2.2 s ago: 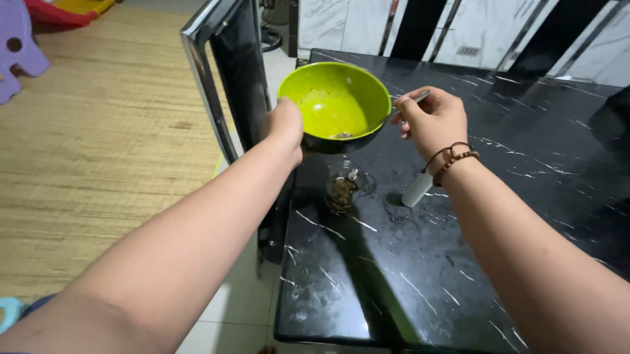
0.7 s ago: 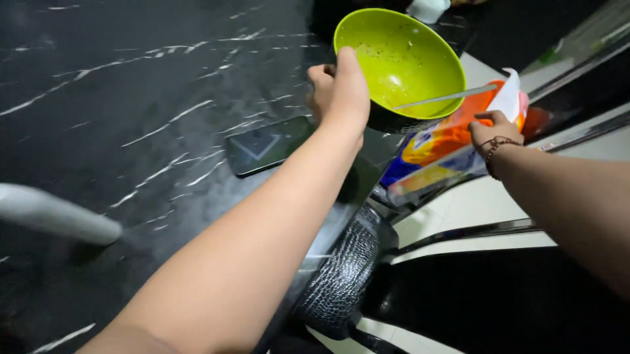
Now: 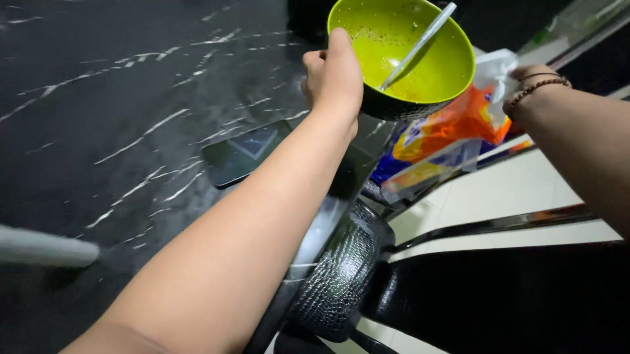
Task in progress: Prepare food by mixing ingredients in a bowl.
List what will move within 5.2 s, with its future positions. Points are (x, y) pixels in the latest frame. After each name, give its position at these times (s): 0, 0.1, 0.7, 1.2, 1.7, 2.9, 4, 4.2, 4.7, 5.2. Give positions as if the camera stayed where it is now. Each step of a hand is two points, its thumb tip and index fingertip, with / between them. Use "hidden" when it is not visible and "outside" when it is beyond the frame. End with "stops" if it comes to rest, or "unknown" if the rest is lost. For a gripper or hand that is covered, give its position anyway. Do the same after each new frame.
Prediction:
green and black bowl: (406, 54) (406, 49) outside outside outside outside (135, 301) (142, 284) (173, 281) (173, 281)
metal spoon: (415, 49) (418, 44) outside outside outside outside (121, 320) stops
white tissue: (495, 73) (488, 83) (312, 63) (115, 108) (64, 78) (87, 352) (193, 224) stops
left hand: (340, 32)/(328, 52) (340, 24)/(325, 45) outside outside outside outside outside outside outside (63, 264)/(78, 238)
right hand: (466, 80)/(448, 74) (461, 70)/(440, 65) (316, 16)/outside (125, 79)/(134, 81) (54, 85)/(61, 102) outside/(88, 338) (92, 228)/(99, 224) (70, 226)/(76, 226) outside outside

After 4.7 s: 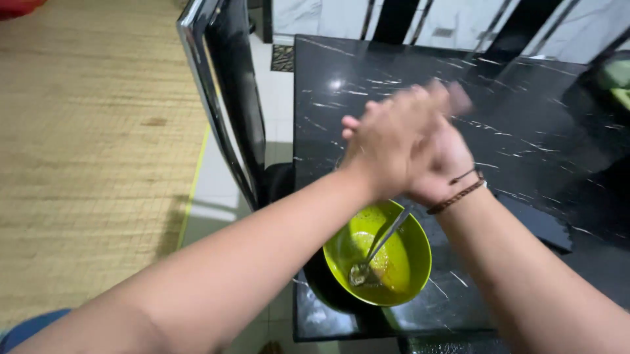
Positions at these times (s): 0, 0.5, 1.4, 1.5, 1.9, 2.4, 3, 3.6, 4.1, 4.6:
white electric frother handle: (410, 151) (410, 151) (410, 151) (410, 151) (433, 154) (389, 123) (407, 108) (404, 117) (408, 117) (412, 129)
metal whisk attachment: (339, 171) (339, 171) (339, 171) (339, 171) (339, 171) (348, 167) (349, 167) (351, 167) (350, 156) (350, 140)
left hand: (416, 116)/(420, 85) (406, 186)/(410, 178) (389, 160)/(419, 138) (387, 138)/(401, 121) (335, 146)/(330, 125) (349, 176)/(339, 163) (353, 175)/(344, 164) (354, 174)/(346, 163) (353, 160)/(344, 153) (353, 143)/(348, 135)
right hand: (427, 93)/(388, 101) (427, 122)/(400, 119) (509, 142)/(474, 114) (468, 152)/(452, 143) (445, 155)/(420, 169) (402, 105)/(391, 119) (413, 102)/(390, 111) (417, 102)/(405, 113) (418, 102)/(416, 115) (428, 117)/(414, 127)

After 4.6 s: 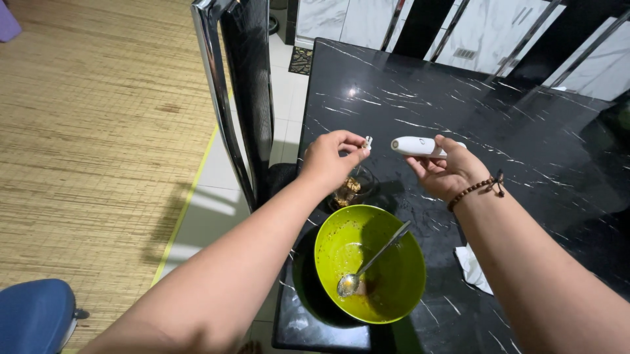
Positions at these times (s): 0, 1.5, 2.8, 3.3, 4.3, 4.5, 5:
white electric frother handle: (426, 148) (443, 107) (377, 129) (339, 112) (363, 116) (396, 122) (390, 101)
metal whisk attachment: (364, 148) (375, 159) (348, 184) (340, 179) (351, 178) stops
left hand: (367, 152)/(363, 144) (379, 163)/(372, 155) (339, 150)/(333, 122) (356, 133)/(337, 117) (375, 128)/(359, 116) (396, 126)/(377, 103) (380, 101)/(413, 122)
right hand: (443, 137)/(429, 146) (432, 101)/(464, 99) (359, 149)/(374, 128) (341, 160)/(349, 141) (400, 165)/(401, 146) (372, 153)/(375, 134) (380, 138)/(369, 122)

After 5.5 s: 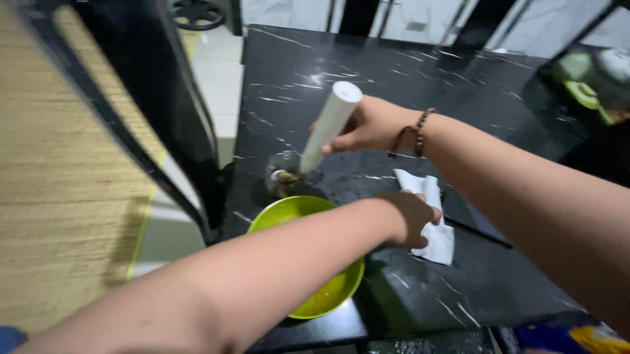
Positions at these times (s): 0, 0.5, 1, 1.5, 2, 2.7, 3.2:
white tissue: (431, 218) (400, 219) (427, 233) (412, 228) stops
white electric frother handle: (329, 126) (318, 120) (321, 117) (338, 122) (341, 126) (341, 123) (343, 120)
metal whisk attachment: (294, 178) (292, 173) (295, 178) (311, 182) stops
left hand: (424, 247)/(432, 227) (410, 229)/(412, 230) (406, 250)/(426, 225) (303, 181)/(290, 135) (322, 202)/(312, 152) (324, 207)/(314, 158) (325, 207)/(314, 159)
right hand: (326, 152)/(313, 127) (312, 147)/(312, 126) (318, 134)/(312, 107) (333, 122)/(334, 114) (333, 126)/(340, 109) (332, 121)/(338, 106) (332, 118)/(341, 106)

